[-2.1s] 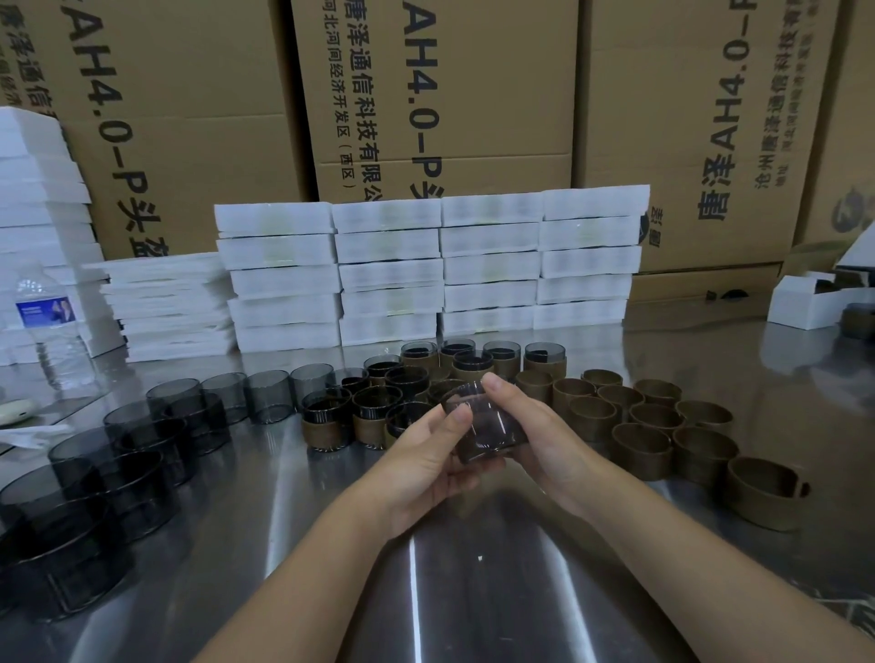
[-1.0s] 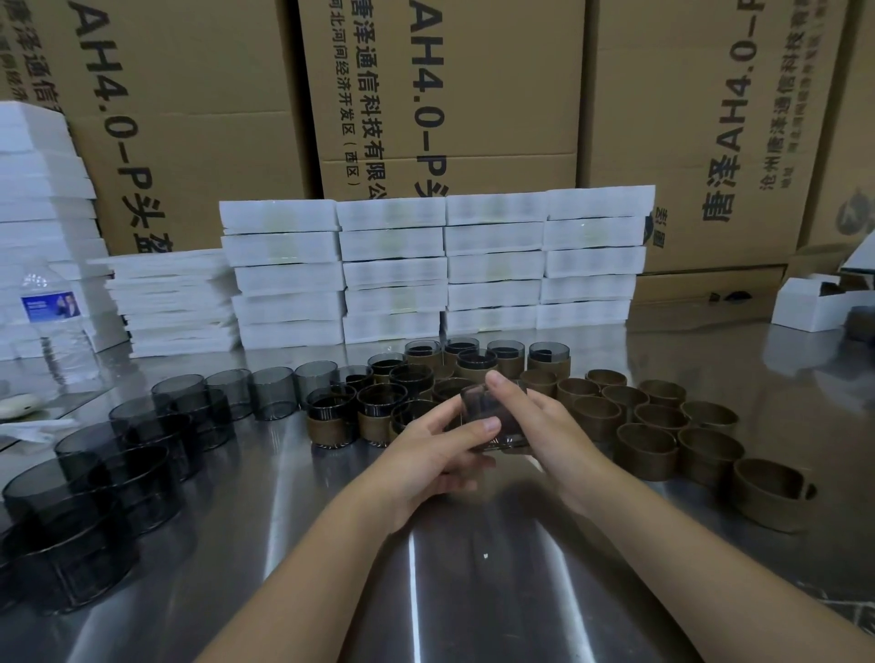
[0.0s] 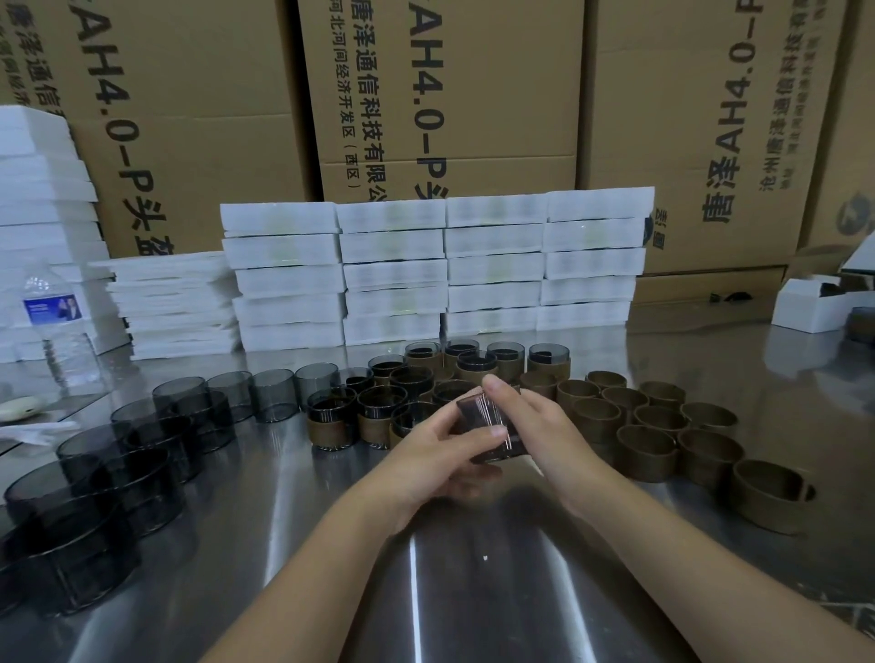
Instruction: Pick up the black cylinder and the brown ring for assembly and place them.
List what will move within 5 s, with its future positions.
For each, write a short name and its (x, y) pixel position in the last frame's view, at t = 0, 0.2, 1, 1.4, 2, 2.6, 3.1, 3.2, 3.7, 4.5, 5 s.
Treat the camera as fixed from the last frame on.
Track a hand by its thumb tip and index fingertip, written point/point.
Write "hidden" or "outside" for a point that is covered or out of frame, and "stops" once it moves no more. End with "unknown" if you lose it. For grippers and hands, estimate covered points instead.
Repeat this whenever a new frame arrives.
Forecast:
smoky black glass cylinder: (492, 425) (492, 425) (496, 424) (501, 423) (504, 423) (497, 428) (503, 426) (502, 423) (487, 399) (480, 400) (490, 412)
left hand: (513, 434)/(509, 400) (511, 442)/(502, 396) (502, 434)/(500, 396) (498, 437)/(503, 394) (510, 441)/(507, 395) (513, 446)/(507, 401) (504, 442)/(508, 400) (505, 440)/(501, 391) (474, 392)/(476, 371) (465, 387)/(492, 408) (472, 385)/(507, 431)
right hand: (484, 383)/(466, 404) (485, 391)/(477, 402) (493, 374)/(463, 402) (496, 370)/(460, 404) (492, 369)/(462, 406) (485, 388)/(489, 398) (499, 372)/(475, 400) (499, 369)/(478, 396) (472, 396)/(484, 357) (458, 422)/(474, 357) (459, 421)/(466, 369)

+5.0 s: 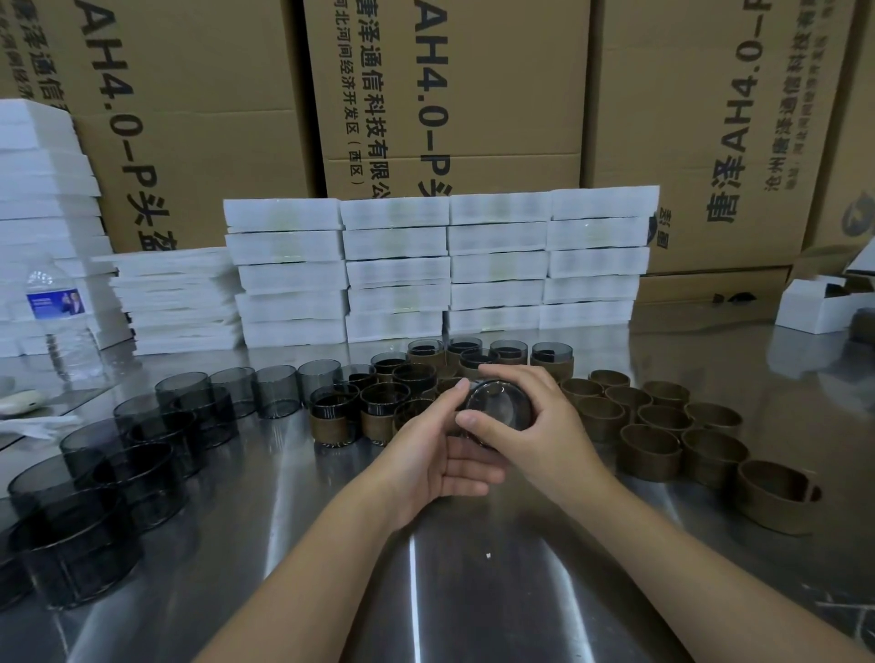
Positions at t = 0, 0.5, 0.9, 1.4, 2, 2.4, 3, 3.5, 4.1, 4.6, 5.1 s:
smoky black glass cylinder: (495, 410) (505, 408) (496, 410) (487, 414) (443, 391) (452, 395) (460, 397) (463, 390) (470, 393) (462, 391) (460, 400)
brown ring sleeve: (602, 417) (602, 417) (602, 417) (602, 417) (584, 419) (536, 390) (513, 377) (483, 377) (466, 396) (457, 393) (455, 398)
left hand: (476, 382)/(511, 430) (481, 383)/(507, 428) (482, 385)/(507, 408) (492, 408)/(486, 382) (440, 376)/(453, 381) (448, 379)/(462, 376) (457, 386)/(472, 374) (450, 369)/(469, 368) (485, 401)/(470, 369) (475, 400)/(455, 366) (485, 423)/(456, 370)
right hand: (464, 419)/(470, 366) (475, 389)/(478, 373) (491, 375)/(484, 364) (508, 362)/(476, 373) (543, 432)/(567, 409) (511, 375)/(536, 430) (496, 381)/(502, 379) (478, 396)/(491, 359) (482, 414)/(494, 341) (473, 392)/(486, 352) (496, 392)/(491, 374)

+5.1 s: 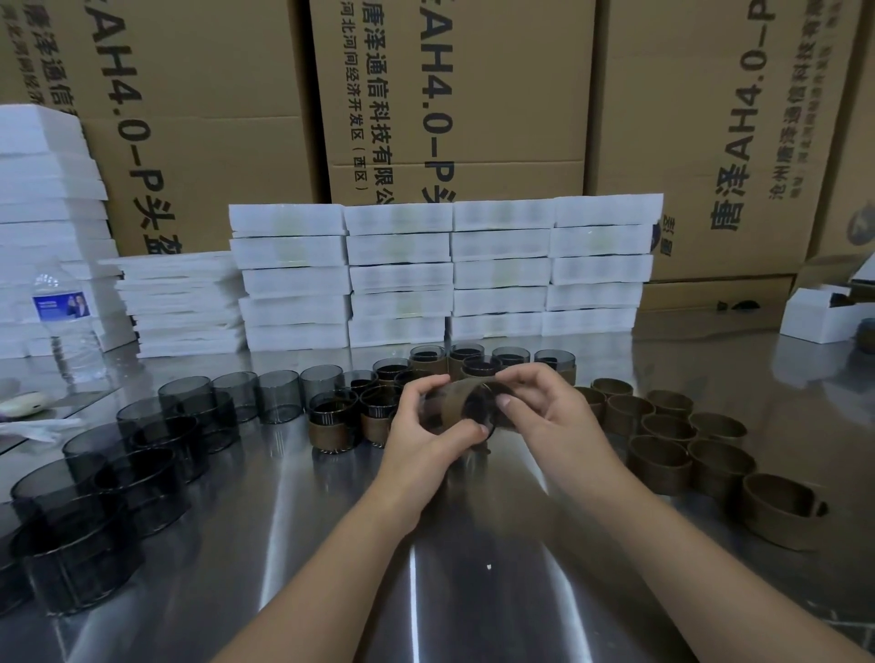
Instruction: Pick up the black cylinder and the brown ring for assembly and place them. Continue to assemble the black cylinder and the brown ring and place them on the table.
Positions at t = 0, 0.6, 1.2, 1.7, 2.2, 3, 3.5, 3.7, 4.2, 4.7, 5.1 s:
smoky black glass cylinder: (462, 409) (493, 416) (499, 418) (498, 419) (489, 416) (509, 425) (486, 433) (472, 440) stops
brown ring sleeve: (457, 407) (485, 434) (493, 441) (493, 442) (487, 429) (512, 425) (488, 438) (473, 447) stops
smoky black glass cylinder: (323, 385) (323, 385) (323, 385) (323, 385) (323, 385) (323, 385) (323, 385) (323, 385) (323, 389) (326, 400) (326, 408)
left hand: (487, 432)/(458, 379) (501, 405)/(497, 390) (489, 404)/(512, 404) (494, 405)/(516, 405) (467, 388)/(487, 390) (288, 377)/(289, 356) (289, 429)/(292, 367) (288, 420)/(309, 353) (341, 418)/(317, 386) (341, 406)/(311, 394) (342, 406)/(305, 416)
right hand: (498, 401)/(493, 383) (507, 363)/(479, 392) (508, 369)/(474, 403) (508, 371)/(472, 403) (501, 368)/(475, 408) (490, 404)/(517, 426) (462, 438)/(487, 441) (449, 449)/(473, 450) stops

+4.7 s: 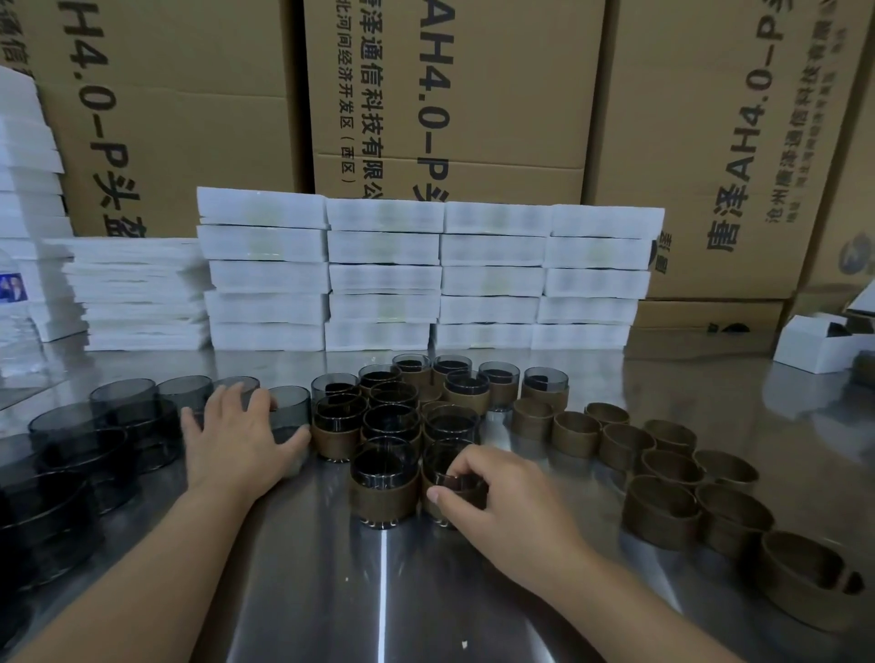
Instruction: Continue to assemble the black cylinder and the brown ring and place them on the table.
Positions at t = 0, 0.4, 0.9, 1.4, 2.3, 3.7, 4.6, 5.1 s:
smoky black glass cylinder: (287, 414) (285, 426) (275, 437) (295, 404) (499, 450) (466, 445) (500, 447) (505, 444)
left hand: (305, 422)/(272, 406) (306, 423)/(261, 433) (307, 429)/(273, 459) (325, 390)/(312, 409) (514, 477)/(495, 466) (491, 492)/(471, 391) (491, 493)/(494, 384) (503, 487)/(493, 387)
right hand: (426, 488)/(450, 494) (425, 488)/(451, 496) (423, 492)/(433, 454) (438, 463)/(453, 449) (463, 508)/(459, 471) (429, 483)/(447, 402) (458, 444)/(489, 405) (482, 424)/(497, 400)

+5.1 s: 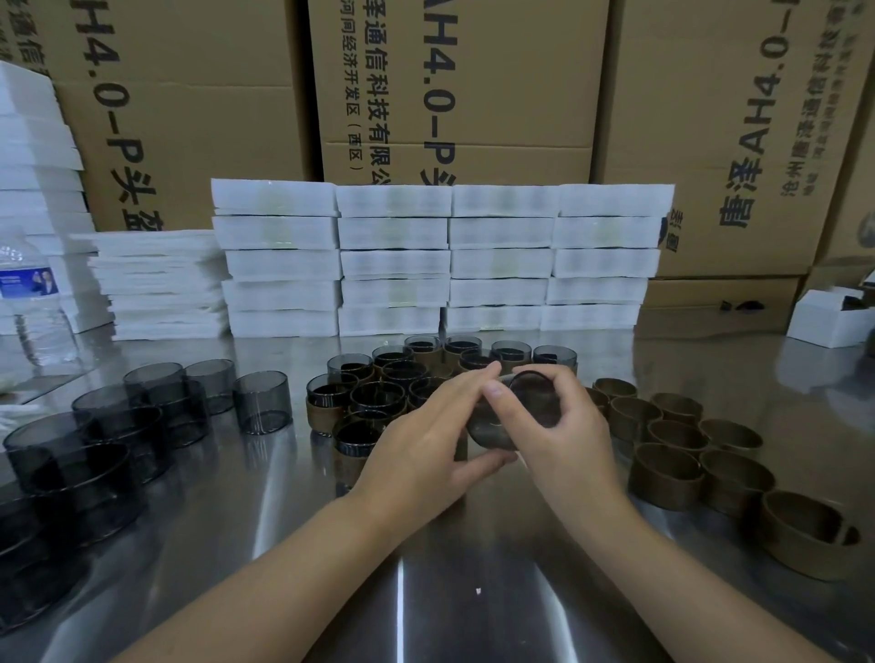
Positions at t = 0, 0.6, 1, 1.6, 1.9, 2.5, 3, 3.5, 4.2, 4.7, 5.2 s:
smoky black glass cylinder: (513, 409) (506, 437) (502, 441) (494, 429) (486, 419) (476, 405) (456, 395) (461, 396) (467, 382) (494, 395) (497, 395)
left hand: (512, 452)/(501, 358) (523, 481)/(493, 401) (514, 484)/(495, 392) (514, 476)/(489, 393) (519, 476)/(487, 381) (521, 460)/(473, 376) (505, 434)/(452, 358) (487, 435)/(452, 359) (484, 402)/(449, 331) (484, 389)/(499, 365) (488, 382)/(501, 357)
right hand: (490, 391)/(505, 371) (490, 392)/(499, 397) (500, 368)/(503, 391) (528, 365)/(530, 368) (516, 363)/(517, 374) (511, 370)/(511, 369) (485, 398)/(493, 368) (461, 425)/(483, 364) (491, 372)/(486, 364) (509, 371)/(481, 378) (513, 361)/(466, 382)

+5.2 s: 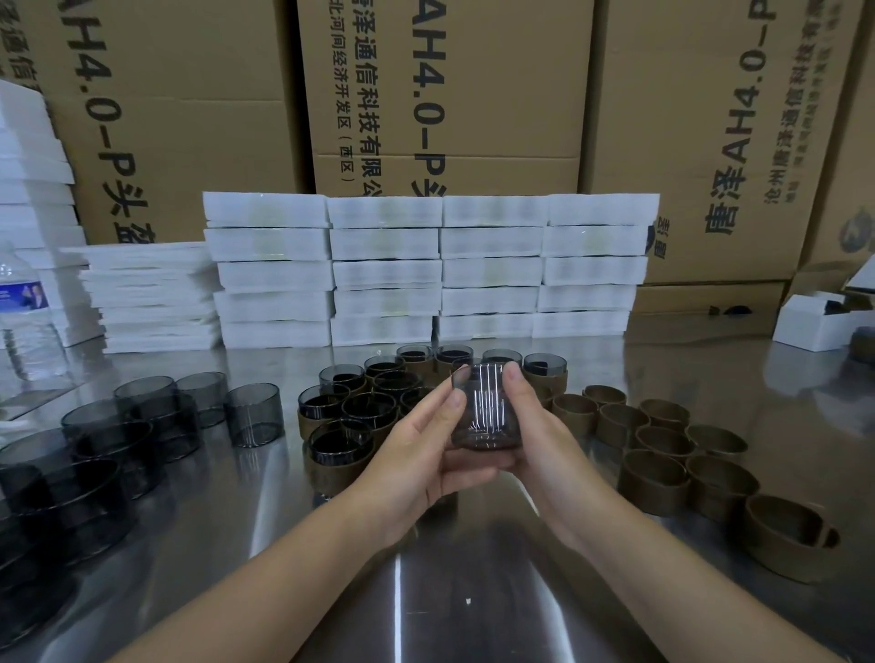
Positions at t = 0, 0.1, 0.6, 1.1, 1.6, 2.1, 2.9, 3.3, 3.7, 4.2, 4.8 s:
smoky black glass cylinder: (485, 406) (486, 408) (490, 414) (497, 412) (486, 425) (485, 432) (489, 428) (452, 401) (460, 404) (482, 405) (494, 422)
left hand: (475, 394)/(489, 368) (493, 394)/(497, 374) (501, 435)/(486, 376) (497, 418)/(508, 392) (510, 462)/(505, 401) (505, 456)/(497, 390) (496, 442)/(512, 407) (455, 383)/(480, 382) (422, 370)/(499, 404) (444, 384)/(503, 436) (464, 398)/(513, 454)
right hand: (499, 373)/(455, 393) (492, 376)/(457, 394) (491, 387)/(483, 391) (504, 367)/(457, 394) (478, 403)/(475, 400) (475, 393)/(460, 410) (496, 380)/(446, 419) (469, 403)/(467, 374) (437, 442)/(462, 371) (454, 422)/(474, 362) (470, 405)/(477, 382)

